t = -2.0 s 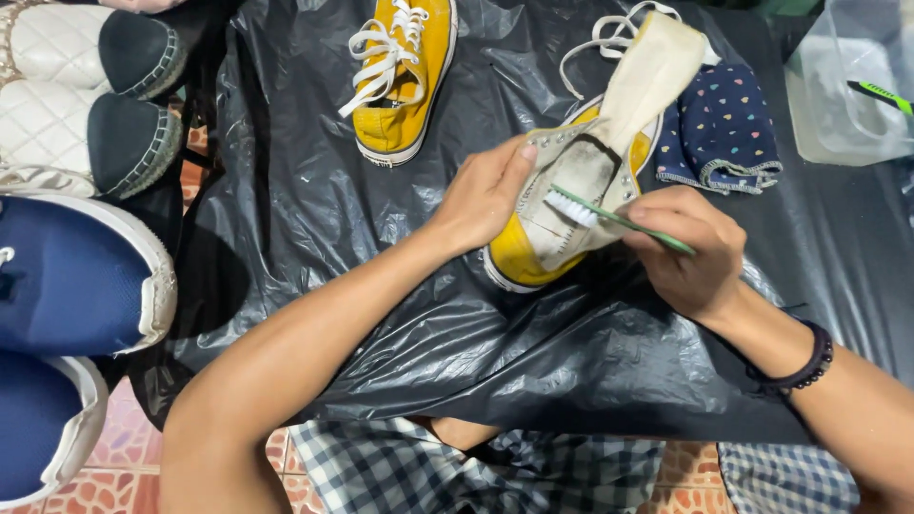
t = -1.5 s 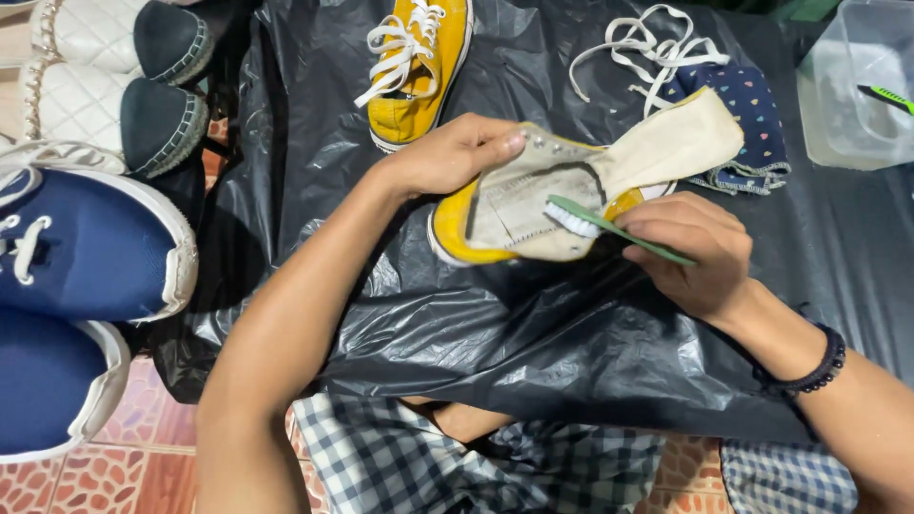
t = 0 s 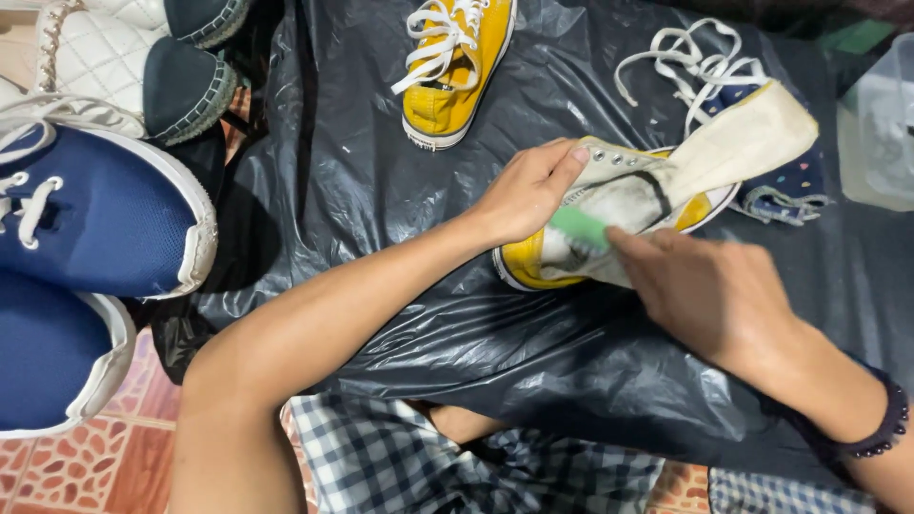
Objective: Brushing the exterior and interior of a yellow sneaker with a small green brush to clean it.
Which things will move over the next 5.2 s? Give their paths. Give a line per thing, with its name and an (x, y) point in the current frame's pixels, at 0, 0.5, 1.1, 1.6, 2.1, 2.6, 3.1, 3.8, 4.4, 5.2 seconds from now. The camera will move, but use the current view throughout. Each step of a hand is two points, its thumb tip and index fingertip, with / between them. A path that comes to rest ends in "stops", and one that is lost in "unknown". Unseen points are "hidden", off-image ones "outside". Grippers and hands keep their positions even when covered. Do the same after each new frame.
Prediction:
unlaced yellow sneaker: (611, 208) (613, 211) (614, 209) (613, 209) (611, 208) (606, 214) (597, 192) (598, 194) (602, 213) (604, 209)
small green brush: (597, 233) (641, 195) (577, 248) (615, 207) (616, 203) (592, 210) (569, 228) (568, 238) (600, 201) (592, 204)
left hand: (583, 149)/(595, 168) (584, 148)/(588, 172) (581, 149)/(587, 171) (580, 144)/(596, 148) (576, 144)/(587, 159) (575, 143)/(590, 148) (573, 143)/(587, 157) (577, 141)/(585, 167) (573, 144)/(588, 162) (574, 141)/(590, 158)
right hand: (630, 262)/(611, 227) (656, 238)/(653, 191) (607, 289)/(584, 237) (643, 242)/(630, 202) (638, 235)/(631, 200) (627, 219)/(598, 190) (600, 226)/(620, 246) (576, 243)/(625, 255) (618, 202)/(665, 198) (604, 203)/(667, 211)

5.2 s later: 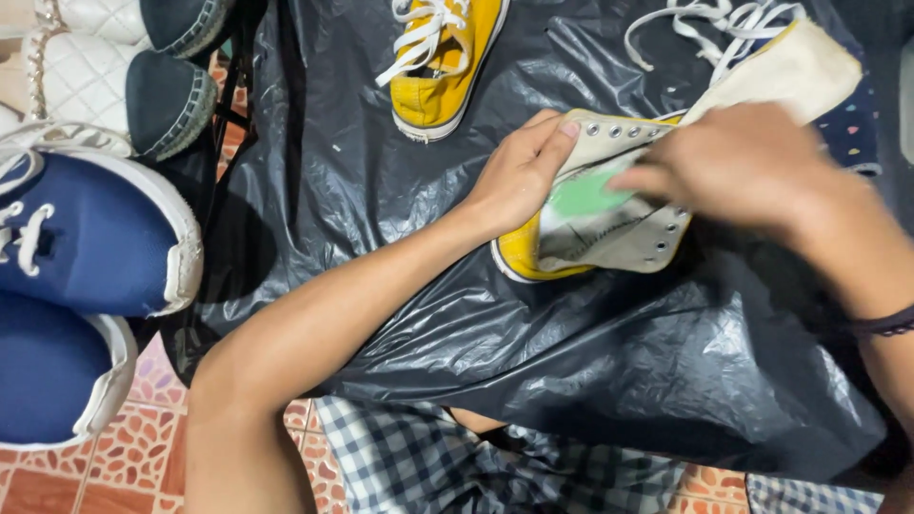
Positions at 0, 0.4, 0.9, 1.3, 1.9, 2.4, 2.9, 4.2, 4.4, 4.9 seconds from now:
unlaced yellow sneaker: (610, 197) (606, 197) (593, 184) (598, 185) (618, 198) (619, 197) (615, 199) (613, 162) (611, 154) (612, 162)
small green brush: (600, 190) (593, 188) (567, 227) (574, 223) (662, 159) (608, 228) (663, 180) (654, 151) (619, 192) (635, 203)
left hand: (571, 125)/(594, 140) (569, 123)/(590, 144) (571, 125)/(590, 141) (572, 129)/(593, 133) (579, 128)/(600, 134) (578, 133)/(599, 136) (581, 141)/(609, 143) (559, 143)/(580, 129) (564, 144)/(586, 125) (582, 148)/(592, 129)
right hand: (612, 190)/(686, 194) (601, 187)/(661, 176) (568, 226)/(638, 227) (581, 217)/(654, 230) (720, 211)/(684, 163) (708, 267)/(621, 218) (707, 242)/(676, 186) (681, 199)/(683, 161) (651, 226)/(642, 198) (670, 232)/(653, 202)

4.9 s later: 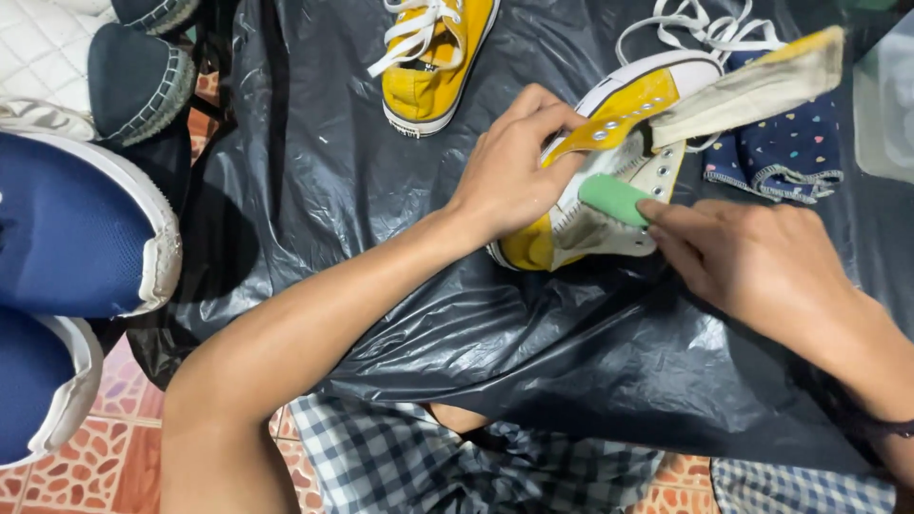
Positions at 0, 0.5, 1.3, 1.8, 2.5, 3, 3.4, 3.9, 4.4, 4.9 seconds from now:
unlaced yellow sneaker: (611, 164) (609, 158) (595, 187) (603, 185) (608, 185) (618, 187) (626, 188) (622, 168) (627, 170) (633, 166)
small green brush: (628, 206) (612, 183) (586, 212) (594, 211) (603, 208) (644, 194) (637, 220) (636, 193) (603, 237) (630, 206)
left hand: (582, 149)/(591, 132) (579, 137)/(584, 132) (588, 144)/(583, 163) (595, 137)/(595, 163) (594, 137)/(596, 162) (606, 149)/(613, 152) (601, 156)/(606, 145) (592, 153)/(596, 145) (594, 164)/(597, 156) (598, 167)/(598, 159)
right hand: (662, 234)/(645, 205) (641, 203)/(634, 187) (614, 200)/(608, 187) (629, 199)/(621, 193) (627, 192)/(639, 190) (664, 184)/(691, 175) (665, 245)/(678, 238) (678, 248)/(656, 186) (651, 275)/(629, 236) (655, 226)/(696, 251)

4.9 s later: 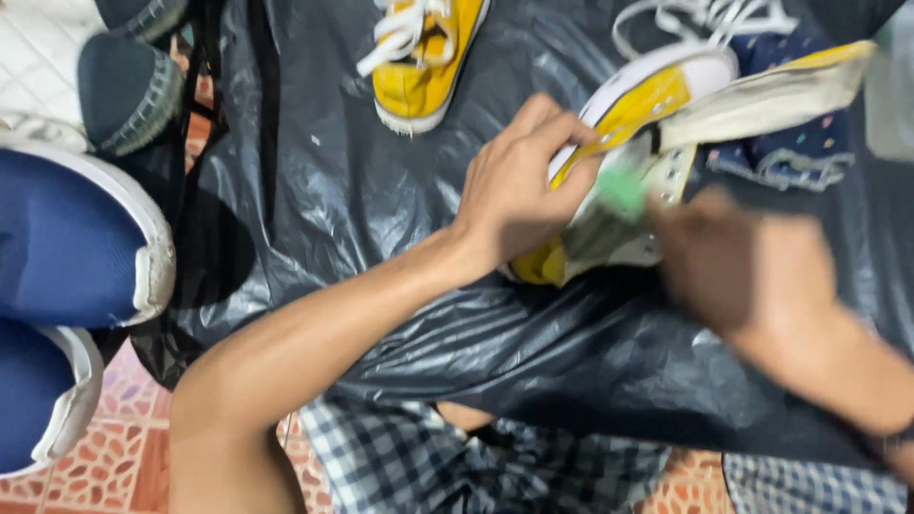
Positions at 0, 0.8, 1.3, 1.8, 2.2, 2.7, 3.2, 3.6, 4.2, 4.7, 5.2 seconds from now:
unlaced yellow sneaker: (628, 157) (610, 165) (606, 160) (627, 166) (644, 165) (626, 163) (622, 208) (621, 210) (622, 235) (621, 230) (615, 232)
small green brush: (630, 197) (605, 194) (614, 158) (666, 172) (658, 190) (664, 158) (668, 164) (631, 219) (631, 183) (629, 193) (618, 170)
left hand: (592, 159)/(593, 151) (573, 131)/(562, 151) (568, 134)/(546, 157) (591, 157)/(595, 154) (610, 178)/(614, 173) (598, 160)/(594, 161) (599, 181)/(578, 160) (577, 182)/(559, 213) (586, 246)/(543, 259) (551, 155)/(591, 80) (546, 168)/(594, 93)
right hand: (655, 218)/(698, 242) (678, 216)/(622, 192) (667, 177)/(627, 139) (703, 226)/(683, 161) (672, 202)/(725, 239) (711, 200)/(692, 166) (707, 231)/(694, 169) (662, 266)/(683, 266) (673, 208)/(666, 226) (652, 258)/(646, 200) (638, 224)/(636, 184)

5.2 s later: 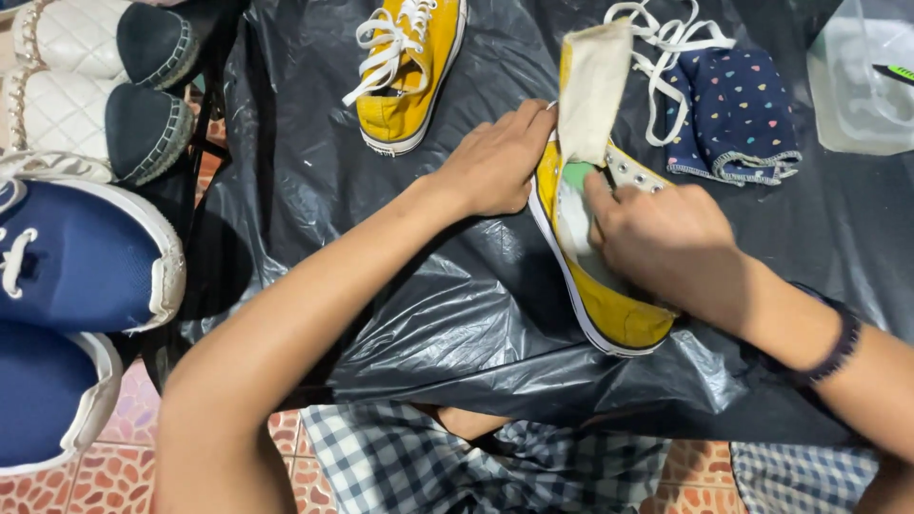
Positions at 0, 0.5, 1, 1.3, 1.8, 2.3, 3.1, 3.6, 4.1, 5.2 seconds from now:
small green brush: (583, 178) (581, 172) (579, 166) (581, 191) (585, 159) (600, 167) (603, 176) (601, 175) (590, 170) (580, 172)
left hand: (520, 181)/(557, 112) (586, 147)/(590, 101) (567, 122)/(580, 116) (562, 112)/(576, 107) (562, 106)/(550, 150) (563, 107)/(550, 138) (561, 102)/(547, 142) (563, 105)/(554, 134) (570, 111)/(551, 148) (564, 110)/(534, 148)
right hand: (604, 226)/(601, 190) (610, 187)/(603, 161) (603, 188)/(592, 161) (615, 230)/(615, 216) (615, 184)/(604, 156) (612, 185)/(610, 171) (646, 205)/(651, 206) (631, 209)/(636, 214) (630, 201)/(603, 160) (609, 210)/(588, 175)

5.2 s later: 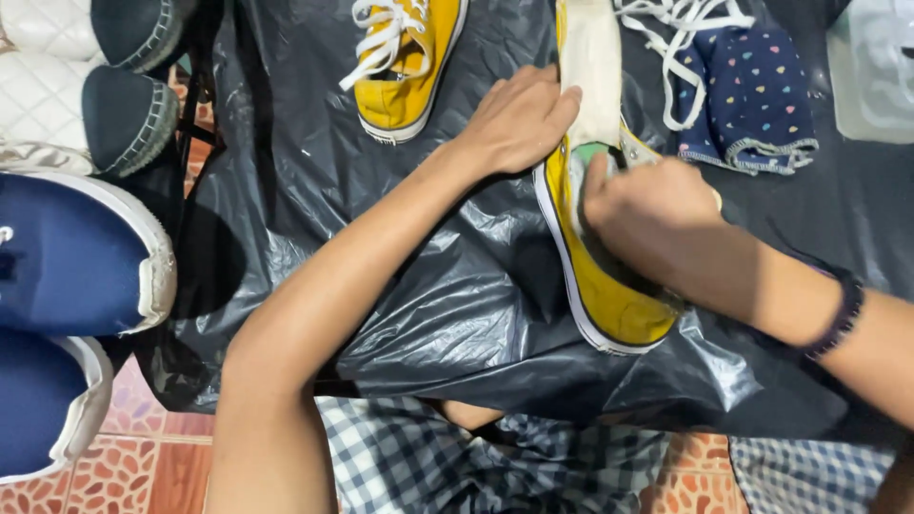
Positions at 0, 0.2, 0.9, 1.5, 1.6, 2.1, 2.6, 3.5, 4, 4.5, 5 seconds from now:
unlaced yellow sneaker: (588, 217) (607, 223) (594, 218) (599, 216) (600, 218) (595, 218) (598, 221) (590, 215) (590, 218) stops
small green brush: (590, 154) (615, 202) (592, 167) (604, 212) (604, 157) (587, 179) (598, 224) (594, 149) (590, 153) (585, 168) (579, 220)
right hand: (620, 196)/(598, 158) (704, 221)/(646, 178) (624, 206)/(617, 191) (692, 263)/(647, 236) (639, 186)/(639, 178) (628, 222)/(613, 200) (694, 267)/(618, 221) (618, 188)/(623, 195) (618, 187)/(626, 198) (617, 208)/(607, 192) (650, 263)/(601, 226)

